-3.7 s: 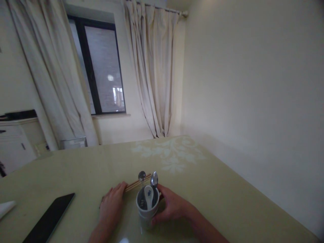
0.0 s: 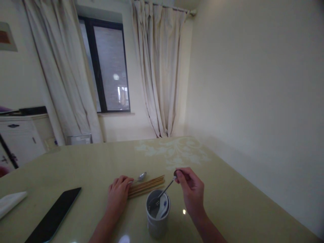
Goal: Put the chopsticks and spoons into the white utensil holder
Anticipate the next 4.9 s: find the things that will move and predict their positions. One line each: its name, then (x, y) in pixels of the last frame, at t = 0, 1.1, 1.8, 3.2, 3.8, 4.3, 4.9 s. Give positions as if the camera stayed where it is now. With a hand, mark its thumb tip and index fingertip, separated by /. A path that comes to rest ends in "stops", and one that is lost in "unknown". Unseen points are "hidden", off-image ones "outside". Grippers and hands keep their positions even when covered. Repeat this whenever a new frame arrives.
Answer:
oval metal spoon: (133, 182) (142, 185) stops
round metal spoon: (167, 188) (153, 181) (148, 183) stops
white ceramic spoon: (163, 206) (163, 206) (163, 206) (164, 196) (158, 179) (130, 179) (131, 183)
left hand: (128, 183)/(133, 180) (139, 188)/(145, 185) (131, 186)/(134, 188) (132, 183)/(134, 185) (144, 187)/(148, 176) (122, 186)/(131, 179) (143, 196)/(147, 185)
right hand: (178, 171)/(176, 172) (164, 175)/(166, 176) (165, 180)/(165, 182) (170, 180)/(171, 180) (166, 173)/(167, 174) (163, 181)/(163, 178) (165, 185)/(163, 183)

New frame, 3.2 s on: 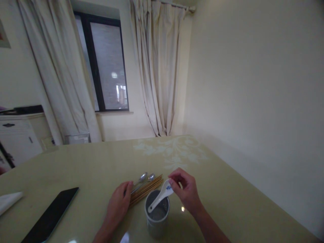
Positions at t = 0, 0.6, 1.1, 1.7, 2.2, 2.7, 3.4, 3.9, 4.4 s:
white utensil holder: (157, 214) (157, 214) (157, 214) (157, 214) (157, 214) (156, 200) stops
white ceramic spoon: (161, 195) (156, 178) (128, 178) (129, 182) stops
left hand: (130, 182)/(132, 184) (142, 186)/(146, 175) (120, 185)/(130, 178) (142, 195)/(146, 184) (144, 189)/(146, 187) (160, 211)/(153, 180) (141, 195)/(142, 198) (142, 197)/(145, 197) (143, 188)/(148, 185)
right hand: (168, 179)/(169, 179) (164, 172)/(166, 173) (161, 179)/(161, 177) (163, 183)/(161, 182) (173, 170)/(166, 177) (159, 195)/(157, 182) (165, 177)/(156, 179) (162, 174)/(159, 185) (163, 173)/(161, 176)

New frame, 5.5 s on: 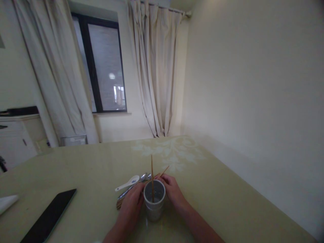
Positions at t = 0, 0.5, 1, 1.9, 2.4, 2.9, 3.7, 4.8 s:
wooden chopstick: (154, 180) (176, 171) (162, 176) stops
wooden chopstick: hidden hidden hidden (172, 174) (167, 182) (167, 182) (167, 182) hidden
wooden chopstick: hidden hidden hidden hidden hidden (185, 167) (170, 183) hidden
wooden chopstick: hidden hidden hidden hidden hidden hidden (150, 182) (168, 179)
left hand: (144, 191)/(149, 189) (139, 192)/(140, 194) (141, 192)/(143, 193) (138, 191)/(139, 194) (144, 189)/(146, 192) (135, 190)/(138, 191) (143, 189)/(147, 192) (147, 188)/(149, 192)
right hand: (157, 176)/(155, 182) (182, 161)/(179, 163) (162, 174)/(162, 181) (182, 163)/(177, 163) (161, 176)/(160, 182) (194, 158)/(190, 157) (158, 178)/(158, 183) (162, 175)/(162, 183)

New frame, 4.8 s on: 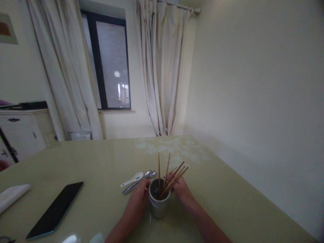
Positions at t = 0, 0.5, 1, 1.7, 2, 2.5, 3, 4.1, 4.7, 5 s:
oval metal spoon: (138, 182) (138, 182) (138, 182) (138, 182) (138, 182) (138, 182) (146, 185) (160, 178) (186, 164) (198, 168)
round metal spoon: (143, 180) (143, 180) (147, 183) (160, 178) (188, 166) (173, 178) (167, 180) stops
wooden chopstick: (159, 179) (189, 164) (172, 175) (172, 175) (172, 175) hidden hidden hidden hidden hidden
left hand: (151, 185)/(153, 189) (136, 185)/(139, 184) (139, 186)/(140, 188) (149, 183)/(152, 185) (133, 186)/(137, 185) (133, 185)/(135, 185) (136, 186)/(139, 186) (150, 183)/(152, 185) (142, 180)/(150, 177) (155, 193)/(155, 178)
right hand: (166, 173)/(166, 181) (196, 159)/(194, 156) (177, 170)/(171, 172) (170, 170)/(169, 173) (197, 158)/(194, 157) (178, 167)/(177, 165) (172, 175)/(168, 174) (164, 177)/(166, 167) (194, 161)/(194, 163) (206, 161)/(207, 164)

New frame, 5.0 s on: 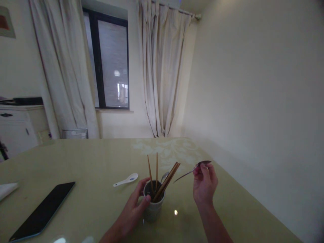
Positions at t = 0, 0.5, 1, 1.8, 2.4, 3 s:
oval metal spoon: (193, 171) (163, 186) (161, 192) stops
white ceramic spoon: (127, 180) (128, 180) (125, 169) (163, 190) (152, 197) (152, 197)
left hand: (149, 195)/(150, 180) (127, 181)/(129, 174) (121, 175)/(125, 173) (158, 203)/(147, 176) (158, 203)/(153, 176) (159, 213)/(155, 181)
right hand: (201, 164)/(202, 167) (172, 179)/(167, 180) (171, 181)/(167, 183) (173, 183)/(169, 179) (169, 175)/(167, 171) (161, 175)/(165, 175)

